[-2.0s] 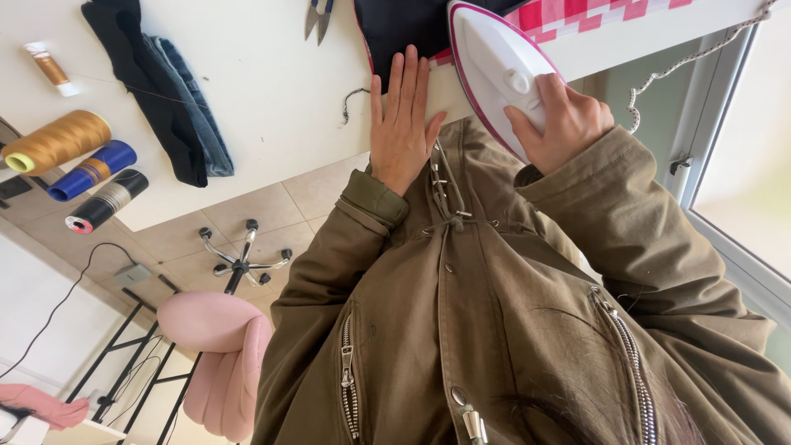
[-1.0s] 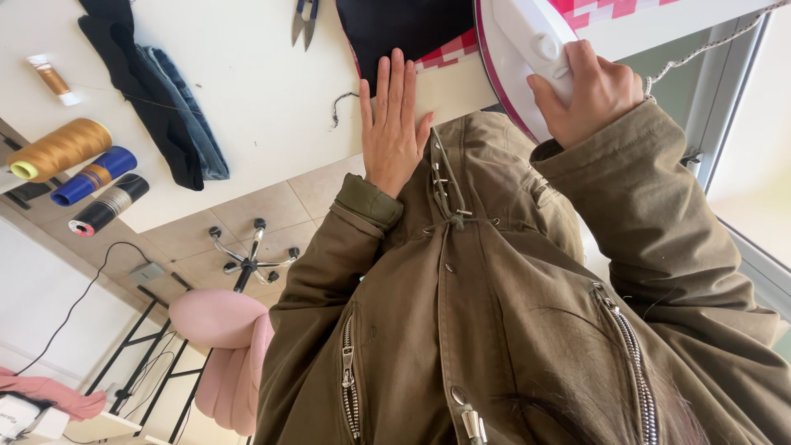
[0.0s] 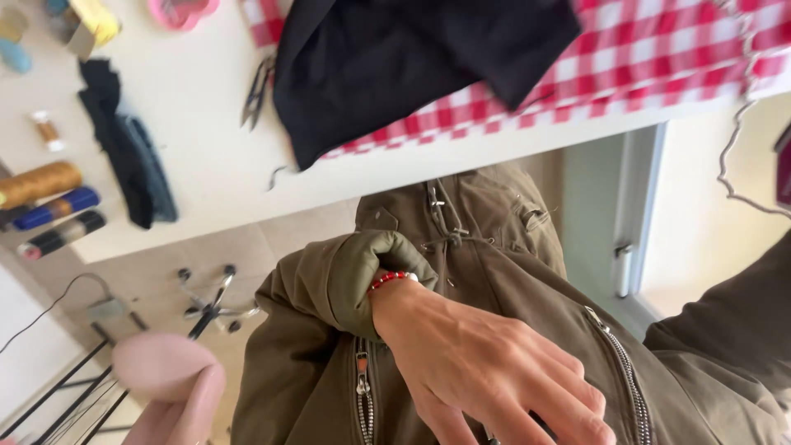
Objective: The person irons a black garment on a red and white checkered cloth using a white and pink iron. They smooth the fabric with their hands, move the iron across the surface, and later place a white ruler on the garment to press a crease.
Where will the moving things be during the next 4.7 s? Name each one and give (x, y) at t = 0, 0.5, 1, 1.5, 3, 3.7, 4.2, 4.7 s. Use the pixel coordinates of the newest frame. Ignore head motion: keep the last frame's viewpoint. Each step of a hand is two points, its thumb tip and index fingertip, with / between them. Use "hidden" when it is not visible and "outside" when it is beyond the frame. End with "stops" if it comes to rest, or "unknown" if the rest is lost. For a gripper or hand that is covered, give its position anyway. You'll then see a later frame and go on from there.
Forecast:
black garment: (408, 59) (408, 59) (408, 59) (408, 59) outside outside outside outside
left hand: outside outside outside (485, 244)/(506, 199) outside (426, 52)/(417, 17) (266, 53)/(253, 33) unknown

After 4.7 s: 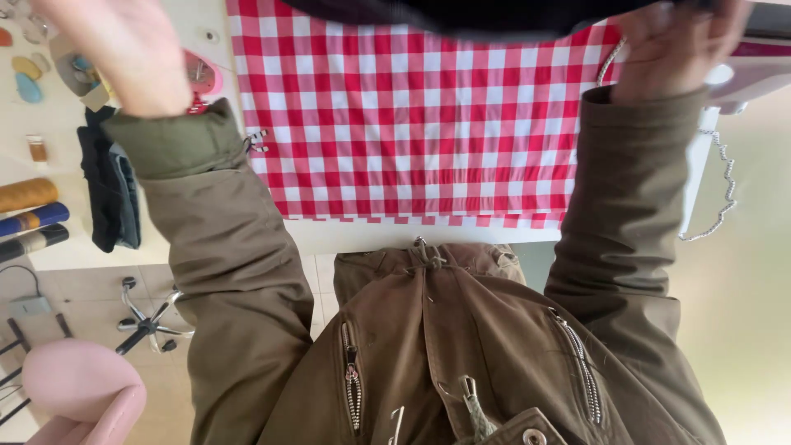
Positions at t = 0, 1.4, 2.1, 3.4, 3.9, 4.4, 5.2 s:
black garment: (482, 15) (392, 106) (390, 66) (390, 66) (390, 66) (421, 67) (452, 114)
right hand: outside (493, 124)/(489, 110) (452, 187)/(445, 173) (544, 168)/(562, 137) (533, 198)/(553, 177) (519, 153)/(524, 148) (547, 137)/(555, 130)

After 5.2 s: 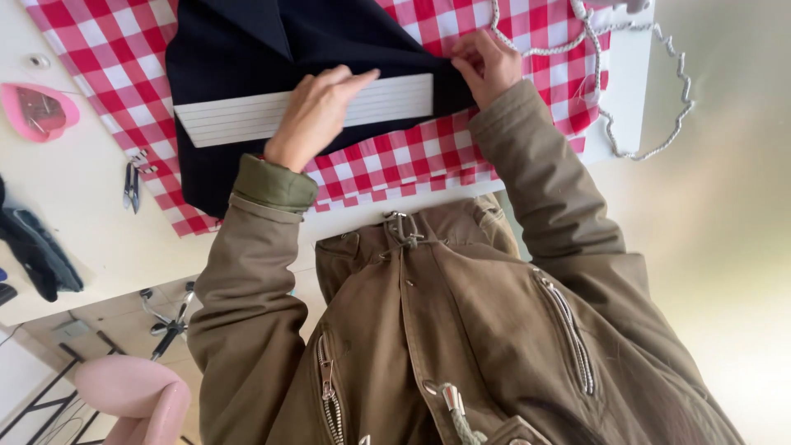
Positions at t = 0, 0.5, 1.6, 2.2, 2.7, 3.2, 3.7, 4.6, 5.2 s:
black garment: (303, 62) (283, 61) (300, 42) (274, 42) (268, 54) (268, 54) (271, 53) (272, 71) (270, 76)
white lined ruler: (305, 110) (332, 92) (332, 74) (321, 75) (339, 86) (337, 89) (339, 87) (346, 92) (341, 95)
left hand: (342, 90)/(369, 68) (359, 90)/(389, 60) unknown
right hand: (457, 60)/(462, 49) (471, 66)/(475, 51) (467, 55)/(470, 41) (472, 93)/(475, 85) (462, 78)/(449, 57) (471, 57)/(463, 35) (463, 94)/(465, 78) (468, 91)/(460, 64) (446, 104)/(444, 100)

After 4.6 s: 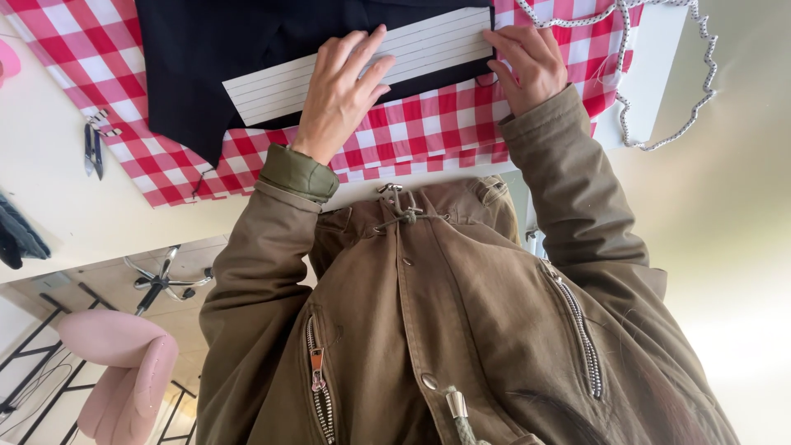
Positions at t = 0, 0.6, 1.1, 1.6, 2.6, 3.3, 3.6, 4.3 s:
left hand: (385, 87)/(387, 55) (406, 105)/(426, 90) (402, 102)/(425, 86) (404, 95)/(432, 81) (403, 103)/(417, 86) (404, 80)/(400, 77) (405, 80)/(405, 69) (414, 94)/(434, 75)
right hand: (496, 66)/(491, 35) (470, 80)/(470, 76) (467, 82)/(461, 73) (470, 79)/(470, 72) (467, 81)/(463, 75) (468, 67)/(477, 63) (471, 67)/(485, 60) (470, 67)/(484, 59)

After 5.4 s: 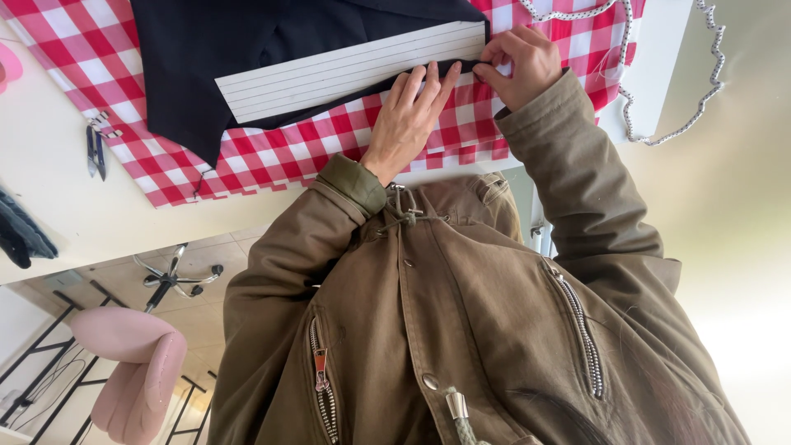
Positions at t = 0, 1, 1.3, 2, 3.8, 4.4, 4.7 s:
white and pink iron: hidden hidden hidden hidden outside (580, 75) (569, 84)
left hand: (426, 102)/(455, 63) (427, 95)/(462, 57) (430, 97)/(462, 57) (430, 96)/(461, 58) (435, 92)/(472, 51) (433, 94)/(463, 54) (432, 99)/(449, 64)
right hand: (481, 68)/(491, 56) (521, 50)/(528, 53) (499, 61)/(503, 53) (544, 38)/(547, 36) (741, 51)/outside (574, 119)/(589, 76) (566, 125)/(578, 87)

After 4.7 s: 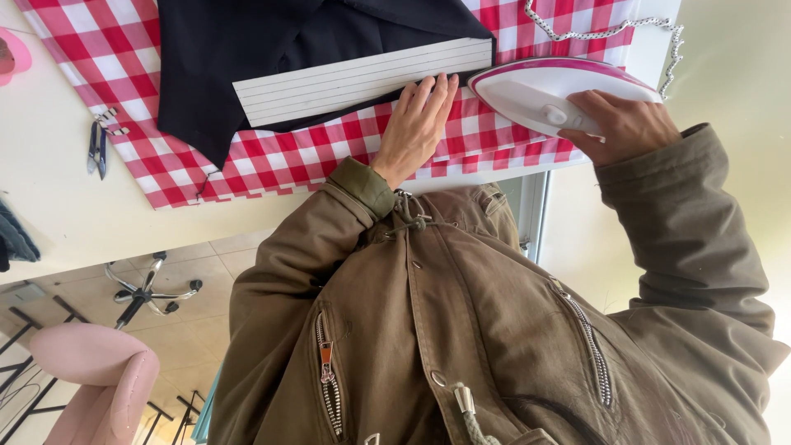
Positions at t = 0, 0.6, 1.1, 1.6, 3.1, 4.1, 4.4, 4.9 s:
white and pink iron: (562, 96) (534, 96) (521, 99) (517, 97) (514, 91) (535, 92) stops
black garment: (290, 44) (289, 49) (289, 52) (295, 49) (308, 49) (317, 46) (329, 40) (329, 42)
left hand: (432, 108)/(451, 76) (409, 116)/(424, 92) (392, 100)/(390, 87) (404, 97)/(389, 96) (409, 86)/(397, 89) (385, 96)/(376, 94) (373, 106)/(368, 97) (248, 126)/(251, 102)
right hand: (559, 134)/(570, 99) (535, 136)/(544, 99) (524, 136)/(532, 100) (517, 135)/(526, 99) (511, 123)/(501, 80) (425, 111)/(420, 99) (398, 99)/(397, 86) (398, 101)/(396, 92)

